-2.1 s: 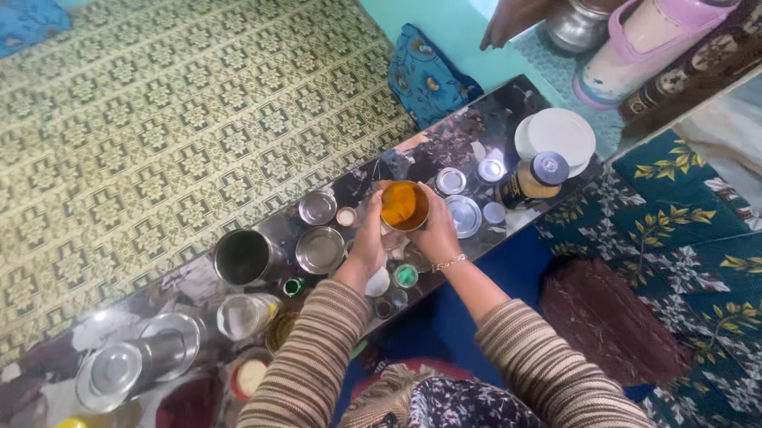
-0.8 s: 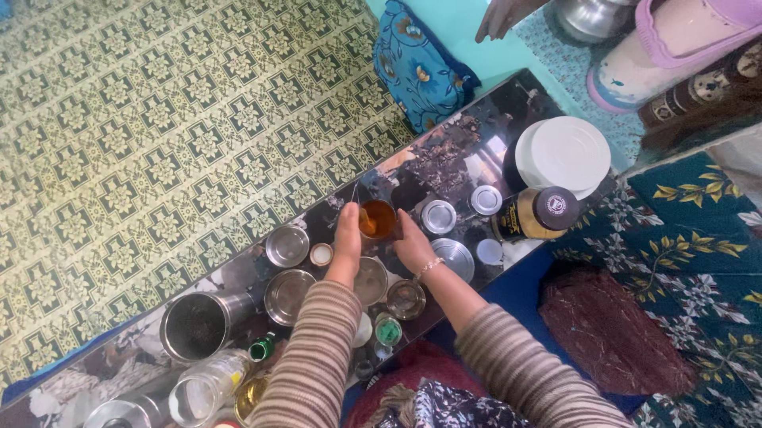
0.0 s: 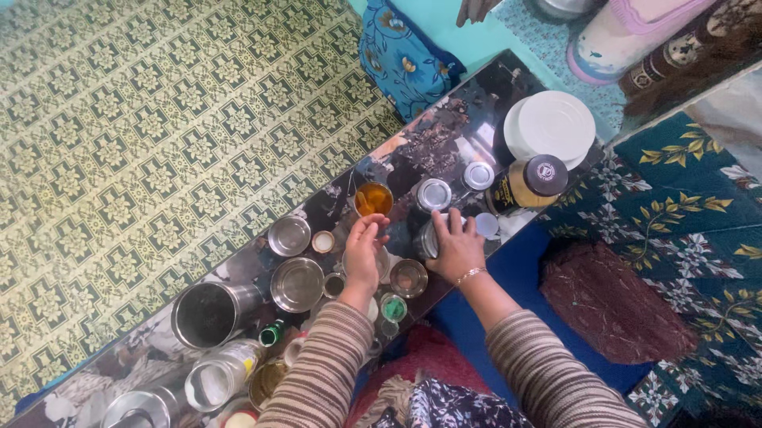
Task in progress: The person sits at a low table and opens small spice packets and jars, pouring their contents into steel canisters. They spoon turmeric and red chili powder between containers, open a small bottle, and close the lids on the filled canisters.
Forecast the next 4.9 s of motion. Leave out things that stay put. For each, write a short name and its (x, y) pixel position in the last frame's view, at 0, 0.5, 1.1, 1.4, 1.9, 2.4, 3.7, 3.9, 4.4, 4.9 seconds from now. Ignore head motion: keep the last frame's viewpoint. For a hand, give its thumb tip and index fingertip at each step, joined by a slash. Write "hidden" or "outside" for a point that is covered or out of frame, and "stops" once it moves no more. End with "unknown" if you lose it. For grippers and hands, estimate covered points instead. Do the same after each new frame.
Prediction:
large steel salt canister: (436, 240) (424, 259) (365, 305) (354, 318) (341, 287) (354, 255) (391, 246) (390, 249) (420, 275) (420, 265)
large steel lid: (448, 238) (457, 256) (407, 316) (393, 337) (454, 303) (471, 279) (445, 245) (438, 241) stops
left hand: (372, 224)/(379, 216) (380, 246)/(377, 222) (318, 289)/(346, 255) (305, 291)/(346, 275) (265, 286)/(315, 267) (278, 267)/(320, 251) (334, 264)/(356, 241) (331, 265)/(359, 238) (368, 277)/(393, 245) (366, 271)/(395, 242)
right hand: (430, 267)/(436, 211) (441, 293)/(465, 223) (393, 381)/(388, 291) (397, 412)/(357, 342) (487, 377)/(455, 239) (523, 295)/(476, 256) (458, 248)/(452, 237) (483, 246)/(468, 238) (400, 303)/(387, 290) (455, 243)/(444, 233)

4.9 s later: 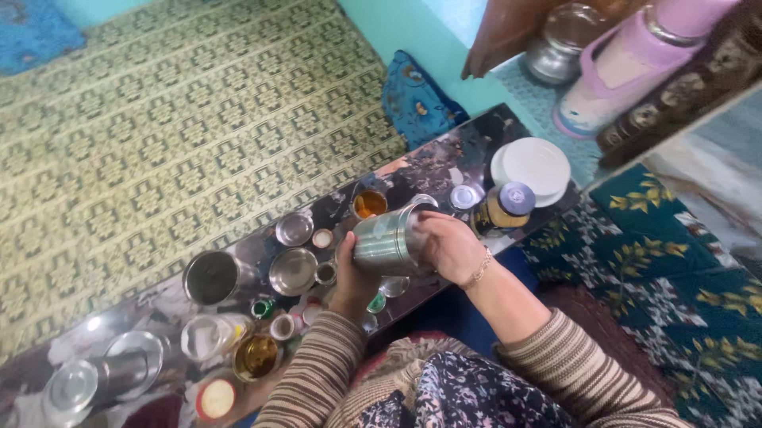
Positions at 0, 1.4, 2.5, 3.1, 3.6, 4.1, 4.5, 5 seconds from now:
large steel salt canister: (393, 241) (391, 262) (382, 271) (372, 263) (374, 283) (364, 331) (354, 294) (345, 269)
left hand: (347, 232)/(374, 217) (352, 235)/(388, 239) (340, 240)/(371, 246) (327, 240)/(366, 245) (331, 256)/(369, 261) (338, 288)/(371, 294) (317, 273)/(358, 275) (309, 261)/(343, 261)
right hand: (422, 222)/(415, 215) (483, 261)/(411, 249) (372, 294)/(376, 286) (404, 278)/(386, 249) (392, 292)/(372, 270) (368, 389)/(338, 357) (379, 347)/(364, 315) (345, 307)/(360, 303)

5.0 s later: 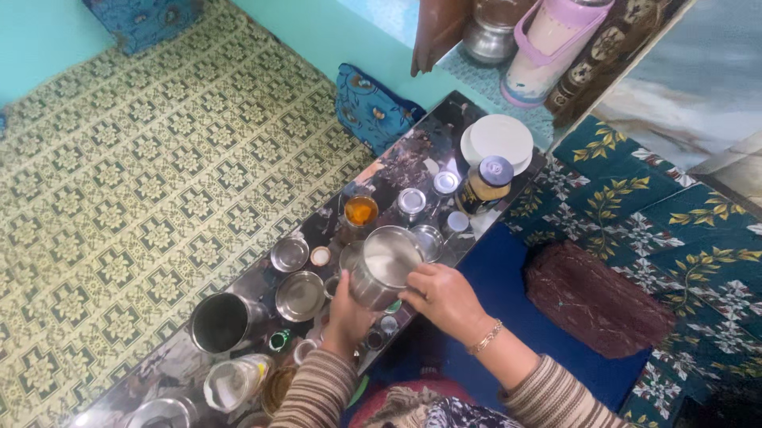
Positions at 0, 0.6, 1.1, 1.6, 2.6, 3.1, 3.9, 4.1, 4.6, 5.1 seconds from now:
large steel salt canister: (386, 265) (411, 163) (397, 160) (393, 170) (407, 177) stops
steel chili powder canister: (408, 207) (408, 207) (408, 207) (408, 207) (411, 203) (404, 233) (435, 270) (483, 271) (545, 293) (491, 267)
small steel lid: (412, 200) (412, 200) (412, 200) (412, 200) (424, 196) (436, 224) (565, 317) (604, 302) (569, 260) hidden
small orange spoon: hidden hidden hidden hidden hidden hidden (433, 262) (480, 262) (536, 280) (538, 295)
left hand: (345, 270)/(376, 261) (377, 198)/(386, 190) (378, 183)/(385, 183) (380, 196)/(388, 197) (379, 215)/(386, 213) (387, 228)/(389, 210) (394, 238)/(434, 226) (444, 238)/(483, 230) (501, 255)/(553, 257) (442, 249)/(476, 240)
right hand: (404, 298)/(417, 291) (417, 195)/(426, 191) (402, 187)/(407, 184) (410, 185)/(408, 181) (412, 219)/(429, 187) (419, 256)/(424, 200) (563, 309)/(539, 250) (612, 281)/(577, 248) (581, 236)/(555, 231) (575, 326)/(542, 320)

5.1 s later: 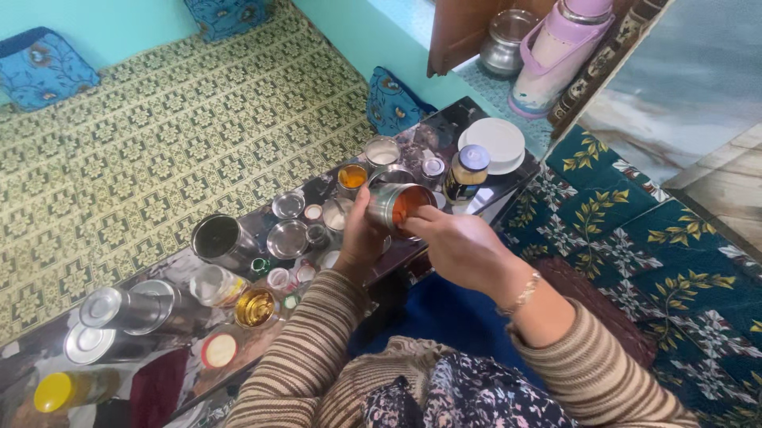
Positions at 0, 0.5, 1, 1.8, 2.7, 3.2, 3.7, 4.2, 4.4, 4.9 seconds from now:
steel chili powder canister: (398, 207) (399, 208) (394, 211) (393, 211) (342, 210) (245, 239) (186, 224) (271, 175) (324, 175) (425, 186)
small orange spoon: (406, 210) (409, 207) (406, 209) (402, 211) (343, 194) (234, 222) (162, 207) (259, 160) (318, 160) (438, 172)
left hand: (361, 187)/(393, 186) (364, 188)/(388, 182) (362, 191)/(386, 188) (360, 200)/(396, 198) (304, 222)/(332, 207) (208, 262)/(237, 234) (137, 244)/(170, 229) (229, 176)/(261, 170) (283, 169)/(315, 168) (387, 173)/(425, 178)
right hand: (433, 243)/(407, 233) (425, 243)/(412, 233) (409, 218)/(401, 214) (413, 208)/(405, 201) (373, 187)/(363, 184) (260, 208)/(247, 206) (192, 197)/(178, 194) (285, 158)/(276, 152) (346, 164)/(338, 157) (467, 180)/(460, 173)

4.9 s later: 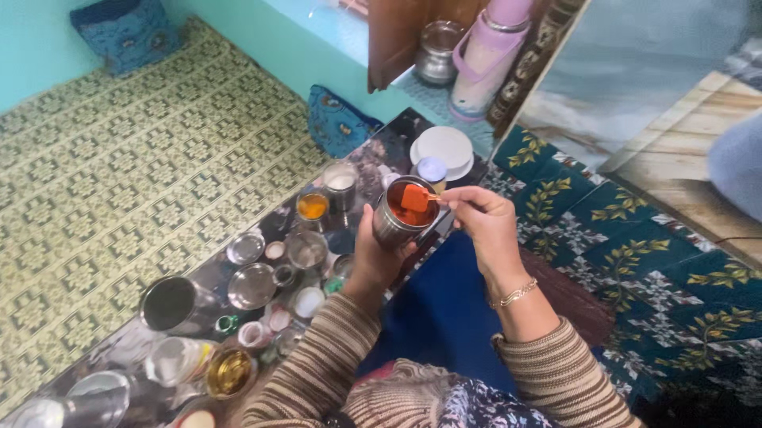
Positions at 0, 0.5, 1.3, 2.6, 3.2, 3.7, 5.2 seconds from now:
steel chili powder canister: (405, 210) (436, 210) (393, 213) (356, 234) (338, 258) (337, 253) (329, 221)
small orange spoon: (420, 199) (453, 196) (391, 200) (366, 239) (351, 270) (350, 262) hidden
left hand: (365, 204)/(403, 203) (396, 203)/(434, 204) (359, 202)/(391, 210) (330, 213)/(360, 221) (335, 227)/(360, 233) (319, 229)/(349, 234) (298, 215)/(328, 219)
right hand: (451, 203)/(443, 198) (487, 203)/(478, 197) (420, 216)/(409, 213) (367, 230)/(383, 179) (356, 269)/(360, 215) (353, 261)/(373, 208) (347, 263)/(344, 231)

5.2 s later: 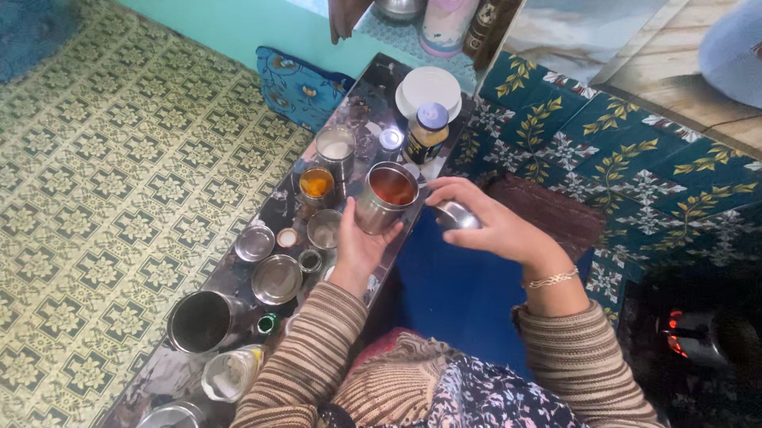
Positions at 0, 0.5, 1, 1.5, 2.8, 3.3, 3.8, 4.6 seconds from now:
steel chili powder canister: (386, 196) (387, 218) (378, 200) (362, 185) stops
small steel lid: (456, 216) (417, 220) (399, 201) (381, 178) (383, 167) (383, 167) (383, 167) hidden
small clear spice jar: (414, 176) (414, 176) (414, 176) (414, 176) (417, 172) (413, 171) (435, 137) (459, 192)
pale lavender jar lid: (416, 169) (416, 169) (416, 169) (416, 169) (420, 165) (424, 161) (458, 115) (509, 166)
left hand: (348, 197)/(376, 193) (361, 212)/(373, 204) (355, 200)/(365, 195) (345, 188)/(342, 190) (365, 186)/(366, 184) (375, 177)/(377, 175) (411, 147)/(415, 142) (414, 182)/(443, 168)
right hand: (451, 241)/(436, 207) (403, 239)/(398, 207) (395, 216)/(387, 189) (381, 195)/(369, 173) (420, 175)/(411, 167) (419, 184)/(417, 163) (448, 134)/(440, 115) (518, 146)/(472, 147)

